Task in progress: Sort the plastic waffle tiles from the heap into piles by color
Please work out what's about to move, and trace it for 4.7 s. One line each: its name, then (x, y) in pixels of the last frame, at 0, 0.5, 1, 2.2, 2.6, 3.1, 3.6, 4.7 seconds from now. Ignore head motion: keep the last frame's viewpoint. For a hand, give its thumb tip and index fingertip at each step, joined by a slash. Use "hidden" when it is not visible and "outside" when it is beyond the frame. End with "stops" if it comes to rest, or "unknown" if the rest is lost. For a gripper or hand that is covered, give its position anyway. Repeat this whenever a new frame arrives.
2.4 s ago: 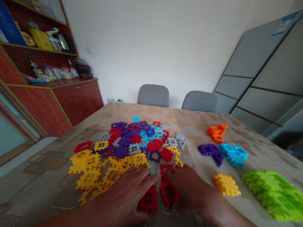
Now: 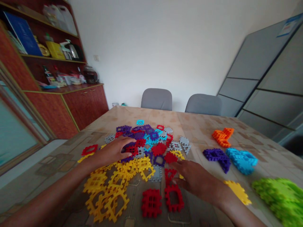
red four-pane waffle tile: (131, 150) (130, 152) (133, 155) (138, 159) (152, 201) (154, 202) (151, 202) (151, 202)
red four-pane waffle tile: (141, 143) (141, 143) (141, 143) (141, 143) (141, 143) (141, 143) (141, 143) (146, 167)
left hand: (131, 153)/(136, 143) (134, 155)/(136, 143) (127, 161)/(139, 152) (135, 171)/(144, 151) outside/(163, 181) (149, 225)/(164, 185) (148, 195)/(155, 172) (141, 163)/(142, 162)
right hand: (176, 180)/(167, 168) (175, 180)/(168, 172) (175, 180)/(168, 172) (175, 181)/(169, 173) (179, 179)/(173, 171) (179, 179)/(171, 170) (180, 177)/(172, 169) (179, 173)/(171, 165)

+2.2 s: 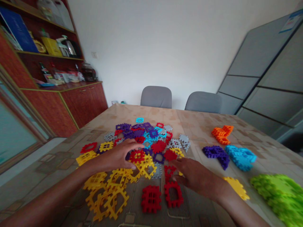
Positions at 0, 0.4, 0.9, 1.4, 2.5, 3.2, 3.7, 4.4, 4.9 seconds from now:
red four-pane waffle tile: (137, 156) (152, 196) (153, 198) (150, 197) (150, 197) hidden hidden hidden hidden
red four-pane waffle tile: (140, 139) (140, 139) (140, 139) (140, 139) (146, 164) (152, 181) (151, 197) stops
left hand: (135, 168)/(144, 148) (145, 223)/(163, 178) (149, 220)/(163, 181) (148, 191)/(155, 168) (141, 160)/(142, 159) (138, 169)/(136, 167) (131, 221)/(147, 177) (140, 226)/(153, 180) (102, 144)/(101, 141)
right hand: (174, 177)/(168, 170) (179, 175)/(172, 168) (178, 175)/(170, 167) (180, 174)/(171, 165) (178, 170)/(170, 162) (153, 199)/(153, 175) (153, 225)/(150, 185) (158, 218)/(152, 185) (174, 177)/(165, 166)

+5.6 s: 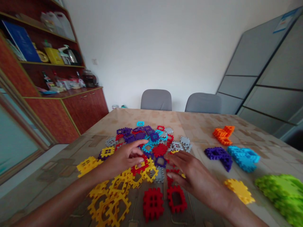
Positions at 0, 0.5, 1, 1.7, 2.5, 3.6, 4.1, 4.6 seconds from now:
stack of red four-pane tiles: (153, 204) (153, 204) (153, 204) (153, 204) (153, 204) (155, 205) (157, 183) (183, 131)
stack of red open-frame tiles: (177, 199) (177, 199) (177, 199) (177, 199) (177, 199) (176, 197) (187, 175) (195, 130)
red four-pane waffle tile: (153, 202) (153, 202) (153, 202) (153, 202) (153, 202) (155, 203) (157, 182) hidden
red open-frame waffle tile: (140, 166) (156, 175) (174, 195) (177, 196) (177, 196) (176, 197) (187, 174) hidden
left hand: (143, 159)/(148, 144) (154, 173)/(159, 149) (148, 220)/(157, 180) (153, 222)/(161, 184) (155, 225)/(162, 188) (153, 222)/(160, 185) (152, 195)/(163, 163) (183, 132)/(183, 127)
right hand: (168, 174)/(162, 163) (161, 198)/(157, 173) (182, 203)/(171, 183) (180, 223)/(169, 185) (181, 212)/(176, 179) (178, 221)/(169, 185) (190, 189)/(180, 169) (195, 134)/(194, 131)

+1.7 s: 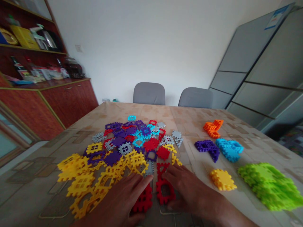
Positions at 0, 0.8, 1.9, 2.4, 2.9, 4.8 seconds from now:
stack of red four-pane tiles: (143, 200) (143, 200) (144, 200) (146, 178) (175, 125) hidden
stack of red open-frame tiles: (165, 192) (165, 192) (165, 191) (177, 169) (187, 125) (194, 126)
red four-pane waffle tile: (143, 198) (143, 198) (144, 198) (146, 177) hidden hidden
red open-frame waffle tile: (165, 190) (165, 190) (165, 190) (177, 168) hidden hidden
left hand: (142, 215)/(151, 178) (143, 218)/(152, 182) (142, 216)/(150, 179) (141, 190)/(154, 158) (175, 127)/(175, 122) unknown
right hand: (168, 214)/(159, 179) (169, 204)/(166, 173) (167, 212)/(159, 179) (179, 182)/(170, 163) (186, 128)/(185, 126) (190, 125)/(190, 123)

